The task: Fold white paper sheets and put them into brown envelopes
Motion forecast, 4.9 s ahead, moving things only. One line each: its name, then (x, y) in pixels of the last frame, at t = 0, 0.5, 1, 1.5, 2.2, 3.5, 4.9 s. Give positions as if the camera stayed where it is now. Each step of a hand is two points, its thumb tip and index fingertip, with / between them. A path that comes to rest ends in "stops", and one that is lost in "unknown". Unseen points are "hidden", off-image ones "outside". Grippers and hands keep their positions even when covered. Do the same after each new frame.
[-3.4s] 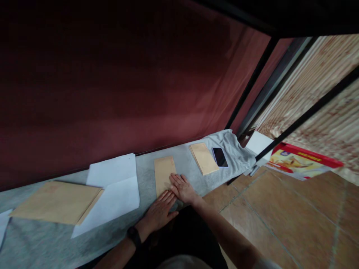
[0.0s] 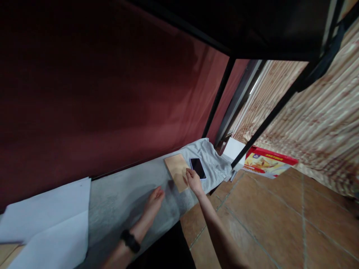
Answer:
white paper sheet: (52, 223) (52, 223) (52, 223) (28, 248) (55, 249) (109, 233) (123, 223)
right hand: (185, 172)/(183, 174) (177, 163)/(178, 163) (180, 167)/(180, 163) (148, 219)/(147, 205) (148, 219)/(147, 206) (155, 221)/(145, 221) (159, 215)/(153, 211)

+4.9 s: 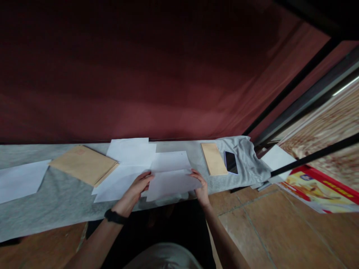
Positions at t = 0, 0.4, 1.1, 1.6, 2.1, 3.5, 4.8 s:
white paper sheet: (170, 174) (172, 172) (174, 168) stops
right hand: (194, 181)/(189, 177) (198, 177)/(192, 174) (185, 171)/(188, 163) (187, 171)/(188, 163) (178, 158)/(178, 152) (184, 152)/(185, 146) (197, 170)/(196, 165)

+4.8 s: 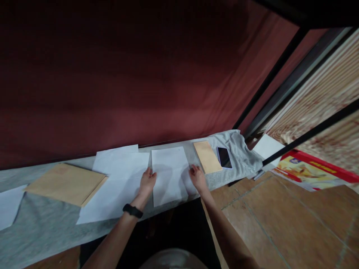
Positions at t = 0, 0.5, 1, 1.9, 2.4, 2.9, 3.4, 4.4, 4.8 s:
white paper sheet: (171, 173) (171, 171) (172, 139) (174, 174) stops
left hand: (155, 173)/(155, 170) (157, 172)/(154, 174) (154, 146)/(149, 151) (156, 187)/(154, 183) (171, 177)/(171, 167) (165, 175)/(159, 166) (166, 175)/(159, 166) (165, 192)/(159, 181) (181, 177)/(179, 167)
right hand: (191, 171)/(191, 166) (187, 165)/(189, 169) (195, 145)/(196, 149) (195, 178)/(194, 170) (173, 175)/(173, 167) (186, 171)/(190, 162) (178, 182)/(181, 171) (186, 181)/(189, 172) (186, 181)/(188, 172)

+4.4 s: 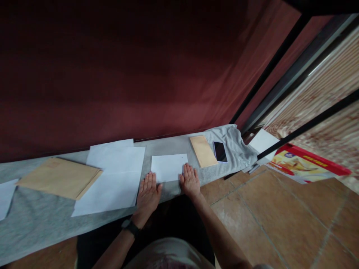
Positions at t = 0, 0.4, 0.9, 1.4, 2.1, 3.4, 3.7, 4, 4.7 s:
left hand: (160, 186)/(154, 175) (176, 171)/(174, 162) (167, 168)/(166, 158) (165, 167)/(162, 158) (162, 169)/(156, 160) (155, 179)/(153, 172) (156, 177)/(155, 172) (166, 174)/(166, 170) (157, 177)/(152, 161)
right hand: (181, 175)/(185, 166) (181, 175)/(184, 166) (170, 167)/(171, 160) (175, 165)/(180, 156) (167, 181)/(170, 170) (181, 182)/(184, 172) (181, 182)/(185, 172) (172, 182)/(175, 168) (190, 174)/(191, 166)

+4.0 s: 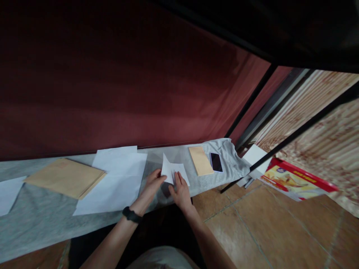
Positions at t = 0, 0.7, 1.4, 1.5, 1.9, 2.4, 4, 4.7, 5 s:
white paper sheet: (173, 171) (171, 176) (170, 175) (170, 175) (167, 176) (171, 176) (176, 169) (178, 164) (172, 179)
left hand: (168, 177)/(167, 174) (158, 181)/(154, 167) (164, 178)/(161, 169) (161, 178)/(157, 169) (161, 179)/(159, 169) (167, 177)/(165, 169) (171, 160)/(168, 162) (165, 169)/(162, 169) (160, 189)/(161, 187)
right hand: (172, 187)/(175, 174) (189, 180)/(190, 173) (181, 183)/(183, 174) (182, 182)/(185, 174) (166, 174)/(166, 166) (179, 173)/(181, 165) (191, 176)/(191, 171) (187, 171)/(185, 171) (184, 187)/(181, 186)

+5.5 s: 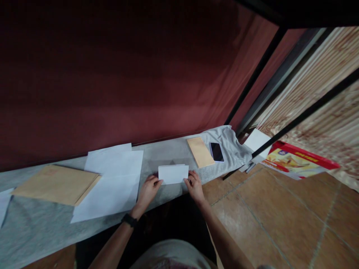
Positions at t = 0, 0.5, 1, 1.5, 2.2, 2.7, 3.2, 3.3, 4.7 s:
left hand: (161, 181)/(161, 185) (161, 179)/(159, 185) (161, 180)/(160, 183) (183, 186)/(180, 174) (177, 180)/(179, 169) (164, 180)/(160, 171) (163, 177)/(162, 167) (163, 178)/(162, 168) (168, 185)/(169, 174)
right hand: (185, 179)/(184, 181) (185, 178)/(186, 172) (170, 186)/(172, 174) (181, 185)/(179, 175) (177, 173)/(175, 167) (181, 174)/(183, 164) (181, 173)/(183, 164) (181, 174)/(183, 165) (169, 183)/(170, 173)

